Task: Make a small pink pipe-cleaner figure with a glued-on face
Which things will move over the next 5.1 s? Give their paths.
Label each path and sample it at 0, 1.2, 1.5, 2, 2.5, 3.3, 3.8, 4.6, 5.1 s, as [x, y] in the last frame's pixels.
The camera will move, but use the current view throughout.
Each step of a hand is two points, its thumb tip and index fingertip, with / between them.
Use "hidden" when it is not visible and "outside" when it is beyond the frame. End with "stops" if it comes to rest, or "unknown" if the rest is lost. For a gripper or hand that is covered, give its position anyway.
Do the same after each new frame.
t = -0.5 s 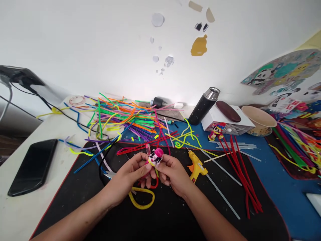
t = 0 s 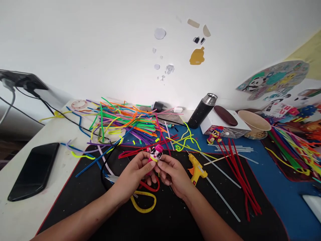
pink pipe-cleaner figure: [156, 155] [150, 157] [148, 157] [150, 158] [149, 156] [151, 157] [152, 159] [152, 158] [155, 158]
short yellow pipe cleaner: [155, 161] [155, 169] [152, 168] [152, 168] [154, 168] [152, 163] [158, 169] [154, 161] [156, 164]
left hand: [159, 161]/[154, 161] [152, 155]/[149, 169] [150, 156]/[146, 169] [152, 158]/[147, 171] [148, 154]/[146, 171] [152, 156]/[148, 167] [151, 159]/[143, 177] [153, 155]/[149, 170] [155, 159]/[154, 165]
right hand: [156, 161]/[156, 162] [155, 162]/[153, 163] [155, 165]/[153, 158] [154, 166]/[152, 162] [158, 161]/[156, 161] [153, 166]/[152, 165] [156, 164]/[154, 168] [155, 165]/[152, 165] [158, 161]/[156, 169]

